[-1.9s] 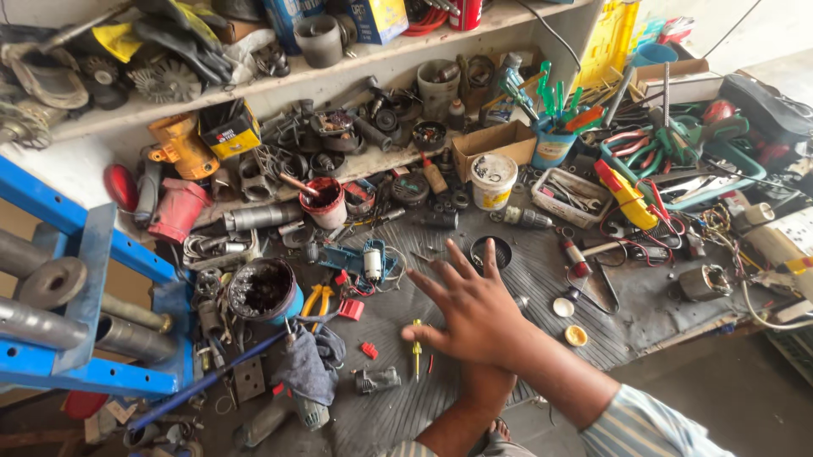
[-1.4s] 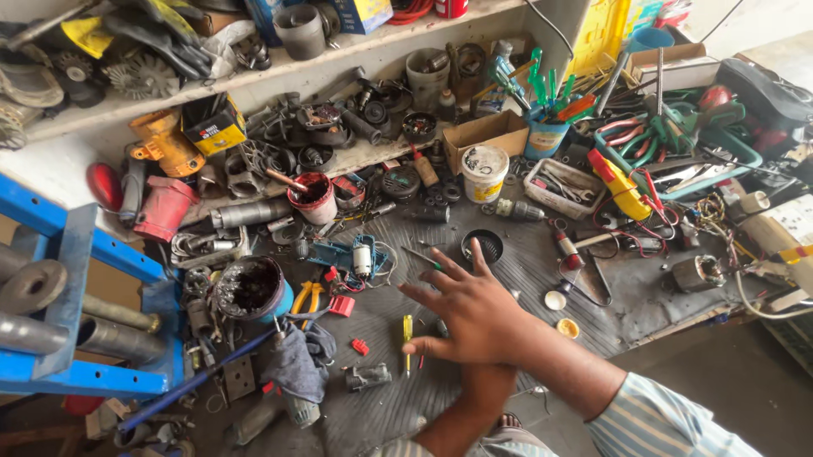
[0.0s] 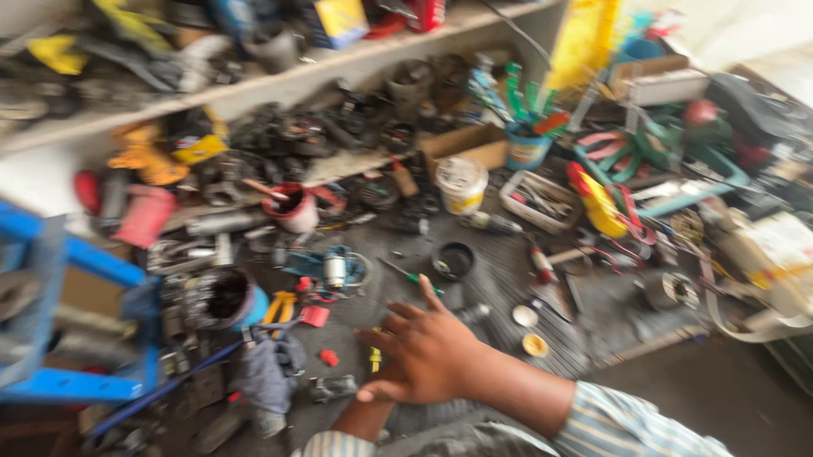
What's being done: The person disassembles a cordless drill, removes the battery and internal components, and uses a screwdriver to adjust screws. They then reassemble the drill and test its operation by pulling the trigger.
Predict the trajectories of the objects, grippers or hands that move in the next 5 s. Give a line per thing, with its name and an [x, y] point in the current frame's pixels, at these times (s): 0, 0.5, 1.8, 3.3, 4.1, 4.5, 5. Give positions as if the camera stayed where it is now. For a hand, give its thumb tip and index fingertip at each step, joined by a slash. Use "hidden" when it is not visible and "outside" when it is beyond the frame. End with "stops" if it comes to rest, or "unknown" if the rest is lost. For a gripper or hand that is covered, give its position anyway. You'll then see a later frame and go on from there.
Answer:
green-handled screwdriver: hidden hidden hidden [383, 330] [395, 321] [400, 317] [400, 317]
left hand: [364, 342]/[421, 294] [421, 340]/[450, 303] [403, 339]/[414, 308] [400, 332]/[375, 308] [411, 311]/[403, 296] [412, 331]/[404, 298] [416, 323]/[405, 293]
right hand: [371, 400]/[364, 328] [382, 323]/[367, 311] [368, 397]/[374, 331] [417, 357]/[415, 307] [415, 334]/[405, 311] [402, 327]/[402, 304] [411, 331]/[395, 315]

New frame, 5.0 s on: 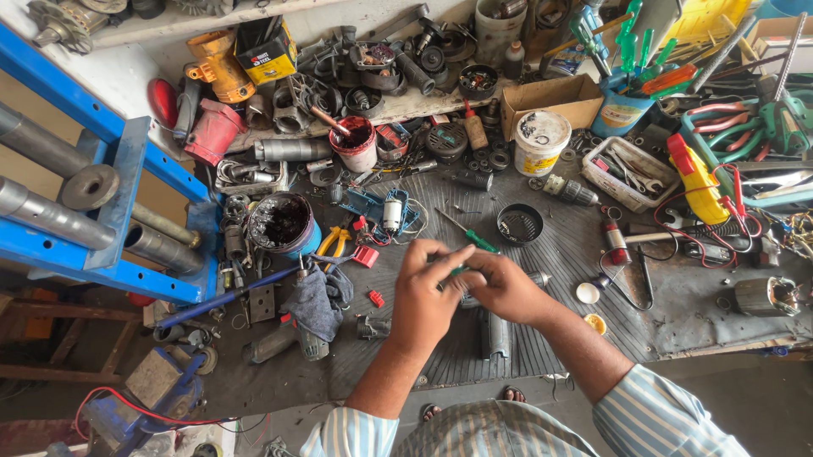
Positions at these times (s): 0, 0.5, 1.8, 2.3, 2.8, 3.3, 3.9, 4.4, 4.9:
left hand: [476, 280]/[471, 247] [478, 276]/[474, 246] [480, 291]/[465, 265] [499, 288]/[480, 239] [480, 274]/[470, 233] [479, 276]/[468, 243] [467, 290]/[460, 270] [501, 263]/[466, 225] [492, 256]/[447, 218]
right hand: [464, 288]/[450, 269] [454, 285]/[457, 250] [409, 275]/[413, 207] [386, 292]/[384, 228] [380, 296]/[382, 236] [385, 301]/[388, 249] [399, 292]/[400, 266] [421, 309]/[412, 299] [409, 289]/[393, 266]

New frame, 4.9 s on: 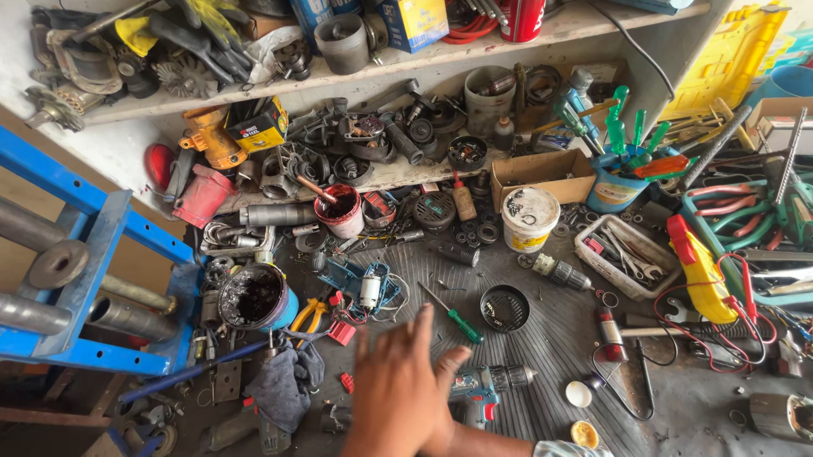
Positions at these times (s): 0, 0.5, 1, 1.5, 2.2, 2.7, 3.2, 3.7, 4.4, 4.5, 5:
left hand: [467, 353]/[424, 304] [477, 381]/[439, 326] [501, 411]/[471, 331] [497, 397]/[467, 319] [518, 409]/[480, 321] [504, 399]/[471, 326] [500, 366]/[465, 305] [480, 353]/[457, 322] [495, 331]/[464, 314] [502, 336]/[467, 323] [501, 366]/[494, 304]
right hand: [389, 367]/[371, 344] [375, 426]/[362, 385] [386, 418]/[373, 383] [386, 416]/[373, 382] [388, 424]/[376, 393] [395, 413]/[383, 386] [398, 408]/[386, 386] [395, 386]/[382, 371] [387, 382]/[381, 361] [389, 385]/[383, 364] [402, 348]/[394, 332]

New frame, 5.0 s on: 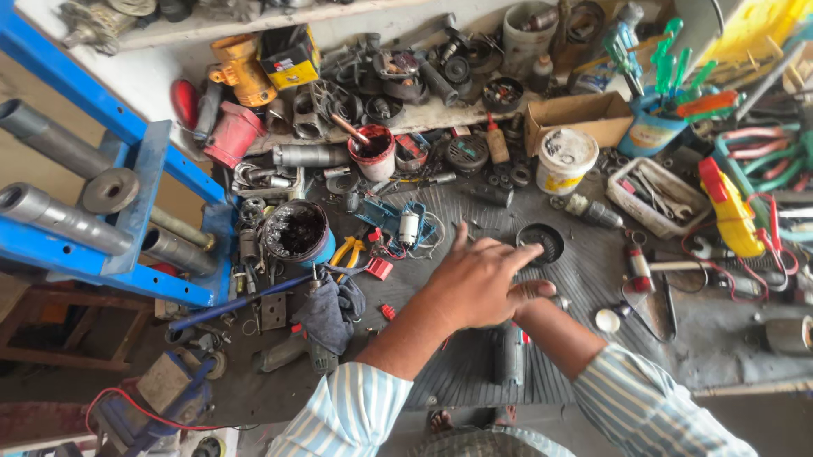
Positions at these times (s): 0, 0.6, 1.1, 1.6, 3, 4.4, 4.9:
left hand: [547, 290]/[535, 238] [529, 277]/[520, 263] [475, 297]/[485, 302] [480, 301]/[486, 299] [485, 300]/[483, 315] [511, 303]/[499, 268] [512, 306]/[497, 272]
right hand: [441, 281]/[431, 268] [434, 287]/[429, 271] [474, 324]/[462, 315] [471, 319]/[469, 317] [470, 322]/[471, 319] [525, 327]/[526, 315] [523, 326]/[525, 316]

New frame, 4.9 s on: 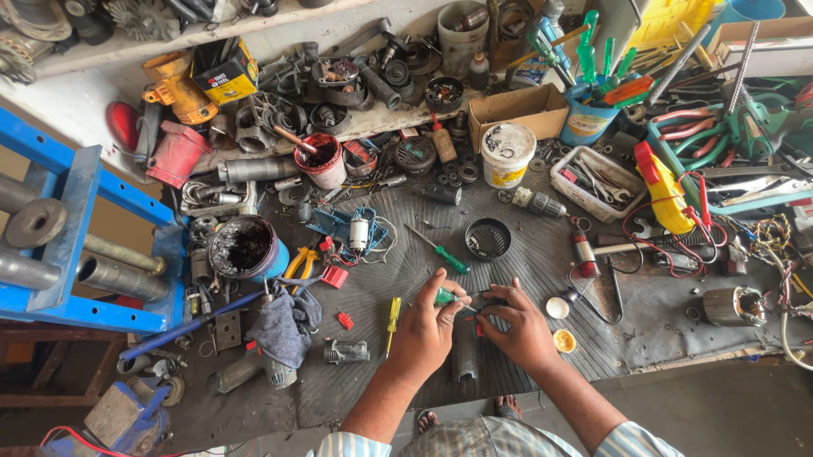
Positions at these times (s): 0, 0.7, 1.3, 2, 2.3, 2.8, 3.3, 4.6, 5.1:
green-handled screwdriver: [451, 300] [467, 294] [480, 289] hidden hidden hidden hidden hidden hidden
left hand: [461, 304]/[441, 271] [488, 297]/[508, 273] [502, 301]/[500, 267] [484, 295]/[500, 265] [500, 293]/[508, 263] [488, 287]/[502, 260] [489, 285]/[504, 261] [512, 288]/[514, 260] [499, 294]/[503, 264]
right hand: [481, 321]/[483, 311] [490, 314]/[486, 285] [477, 305]/[481, 282] [486, 303]/[476, 285] [481, 302]/[479, 279] [482, 304]/[475, 276] [478, 305]/[472, 280] [484, 292]/[490, 273] [500, 288]/[499, 256]

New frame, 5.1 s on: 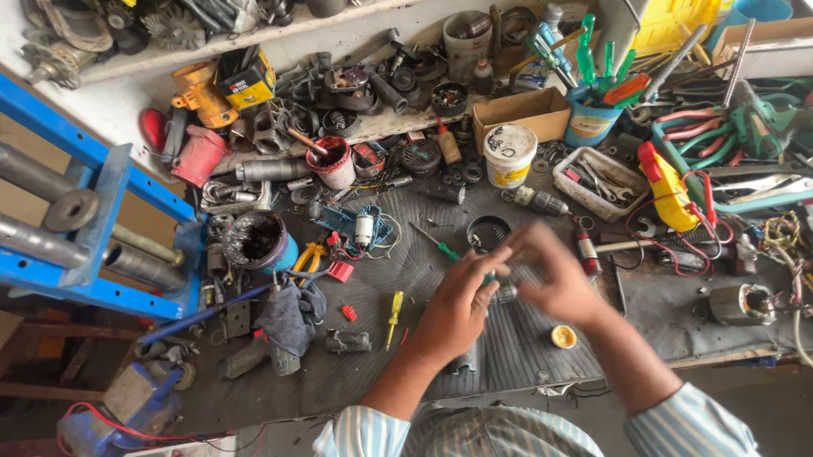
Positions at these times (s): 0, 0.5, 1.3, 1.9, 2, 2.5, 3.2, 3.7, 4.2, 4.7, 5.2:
left hand: [496, 287]/[500, 257] [506, 287]/[491, 247] [498, 259]/[508, 225] [456, 259]/[490, 232] [474, 271]/[495, 240] [463, 248]/[492, 224] [459, 241]/[484, 213] [458, 244]/[482, 216] [472, 259]/[486, 228] [493, 272]/[496, 237] [517, 280]/[506, 240]
right hand: [498, 282]/[497, 251] [414, 299]/[410, 241] [429, 308]/[423, 255] [428, 311]/[417, 258] [432, 302]/[422, 250] [438, 317]/[428, 265] [434, 294]/[431, 250] [430, 304]/[426, 263] [436, 311]/[432, 262] [435, 302]/[434, 254] [432, 303]/[423, 252]

